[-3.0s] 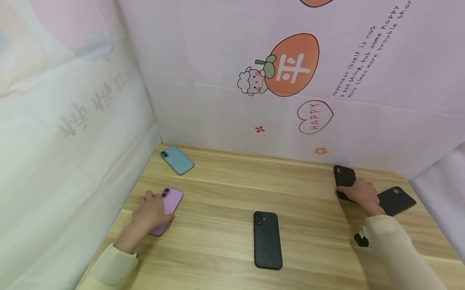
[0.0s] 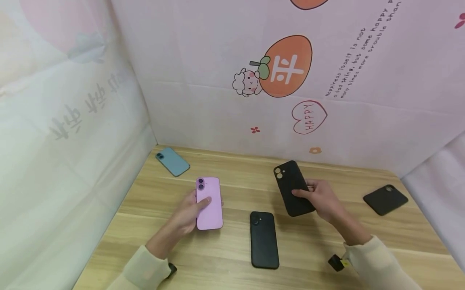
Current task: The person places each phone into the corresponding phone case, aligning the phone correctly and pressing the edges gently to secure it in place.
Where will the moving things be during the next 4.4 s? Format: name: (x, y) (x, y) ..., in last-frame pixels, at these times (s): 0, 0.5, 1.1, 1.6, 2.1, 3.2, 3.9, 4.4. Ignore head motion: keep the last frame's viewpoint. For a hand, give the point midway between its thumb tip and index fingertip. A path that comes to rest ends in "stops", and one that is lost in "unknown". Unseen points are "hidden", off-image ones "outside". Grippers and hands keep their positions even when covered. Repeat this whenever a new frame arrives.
pink phone: (209, 203) (222, 209) (235, 211) (237, 214) (244, 214) (242, 213) (248, 219) (248, 219)
black phone case: (294, 188) (279, 192) (263, 199) (253, 203) (245, 204) (241, 207) (248, 215) (249, 217)
left hand: (214, 194) (229, 198) (241, 197) (246, 194) (247, 193) (244, 194) (255, 201) (256, 202)
right hand: (296, 189) (281, 193) (267, 201) (256, 205) (249, 207) (263, 200) (262, 184) (259, 189)

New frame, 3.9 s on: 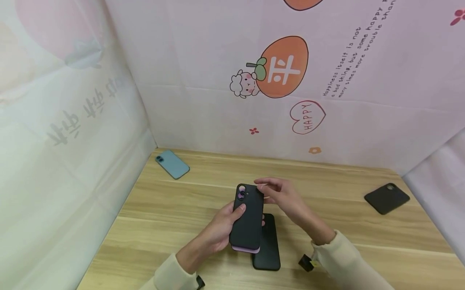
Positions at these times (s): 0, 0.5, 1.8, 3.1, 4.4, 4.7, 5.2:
pink phone: (247, 221) (248, 221) (248, 222) (246, 221) (247, 220) (246, 223) (241, 210)
left hand: (254, 202) (255, 203) (256, 207) (254, 206) (253, 202) (251, 204) (242, 193)
right hand: (261, 184) (258, 190) (259, 194) (254, 193) (260, 194) (257, 196) (257, 204)

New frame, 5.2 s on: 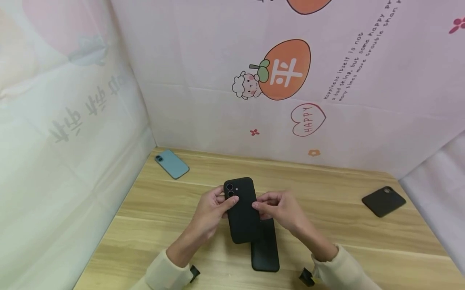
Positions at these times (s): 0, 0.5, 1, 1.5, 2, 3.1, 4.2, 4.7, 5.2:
pink phone: (242, 210) (242, 208) (246, 225) (247, 220) (244, 208) (247, 209) (241, 199) stops
black phone case: (242, 210) (242, 208) (246, 225) (247, 220) (244, 208) (247, 209) (241, 199) stops
left hand: (243, 193) (241, 191) (245, 206) (242, 206) (235, 197) (238, 197) (231, 190) stops
right hand: (258, 205) (258, 213) (264, 227) (261, 213) (269, 201) (273, 202) (267, 214) (268, 215) (272, 217)

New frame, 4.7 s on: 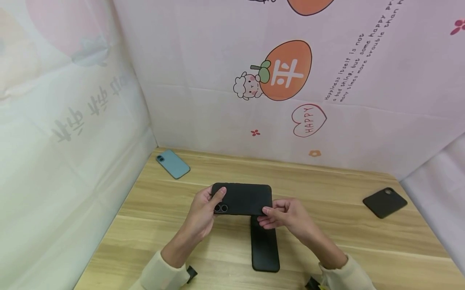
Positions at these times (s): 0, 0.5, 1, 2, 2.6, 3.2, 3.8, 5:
pink phone: (242, 199) (243, 200) (245, 204) (250, 221) (246, 213) (237, 223) (233, 232) (232, 234)
black phone case: (242, 199) (243, 200) (245, 204) (250, 221) (246, 213) (237, 223) (233, 232) (232, 234)
left hand: (231, 189) (232, 188) (236, 192) (246, 205) (242, 209) (234, 220) (231, 227) (229, 229)
right hand: (269, 215) (272, 218) (274, 212) (258, 220) (258, 216) (252, 224) (248, 233) (246, 235)

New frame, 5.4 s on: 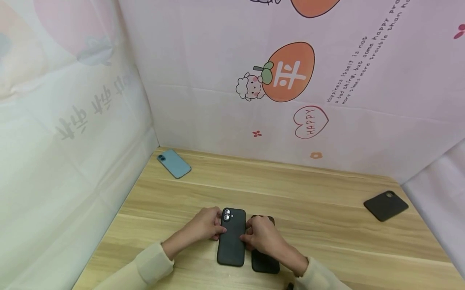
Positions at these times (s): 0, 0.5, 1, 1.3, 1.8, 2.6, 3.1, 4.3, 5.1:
black phone case: (386, 205) (386, 205) (386, 205) (386, 205) (386, 205) (382, 205) (382, 205) (385, 209) (372, 203)
left hand: (229, 225) (228, 224) (225, 209) (203, 175) (176, 160) (176, 162) (178, 161) (176, 165) (171, 158)
right hand: (246, 236) (246, 236) (254, 219) (289, 195) (360, 187) (400, 202) (390, 200) (396, 209) unknown

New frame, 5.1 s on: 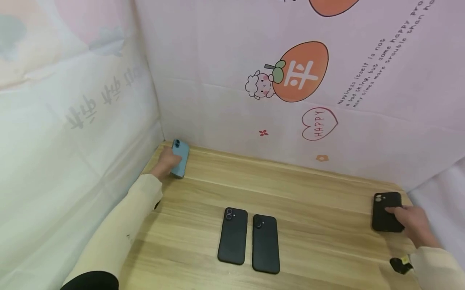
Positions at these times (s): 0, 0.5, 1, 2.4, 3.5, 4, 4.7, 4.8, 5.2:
light blue phone: (179, 159) (191, 160) (213, 172) (245, 205) (252, 206) (254, 211) (256, 214) stops
black phone case: (379, 209) (370, 204) (335, 196) (262, 196) (252, 199) (255, 205) (256, 211) stops
left hand: (176, 153) (193, 156) (218, 167) (259, 193) (258, 192) (263, 196) (265, 202) (266, 203) (266, 206)

